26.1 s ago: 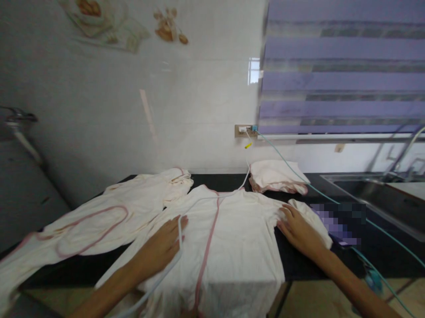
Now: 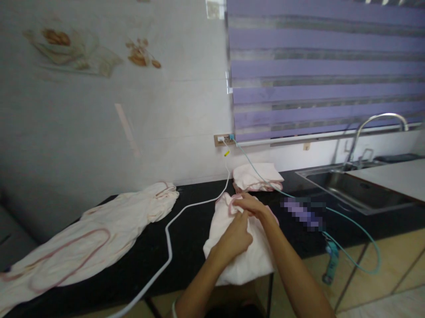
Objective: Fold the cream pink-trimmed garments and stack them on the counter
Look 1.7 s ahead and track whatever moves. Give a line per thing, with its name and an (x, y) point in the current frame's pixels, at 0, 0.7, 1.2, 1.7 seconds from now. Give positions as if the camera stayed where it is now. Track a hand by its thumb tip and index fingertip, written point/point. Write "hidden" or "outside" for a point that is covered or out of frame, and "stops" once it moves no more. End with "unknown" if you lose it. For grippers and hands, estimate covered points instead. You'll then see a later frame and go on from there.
cream pink-trimmed shirt: (240, 240) (243, 239) (248, 237) (249, 241)
left hand: (245, 237)/(254, 218) (238, 263)/(245, 247) outside/(329, 286) (285, 294)/(288, 314)
right hand: (233, 206)/(233, 206) (238, 206)/(237, 198) (255, 201)/(254, 192) (248, 212)/(246, 200)

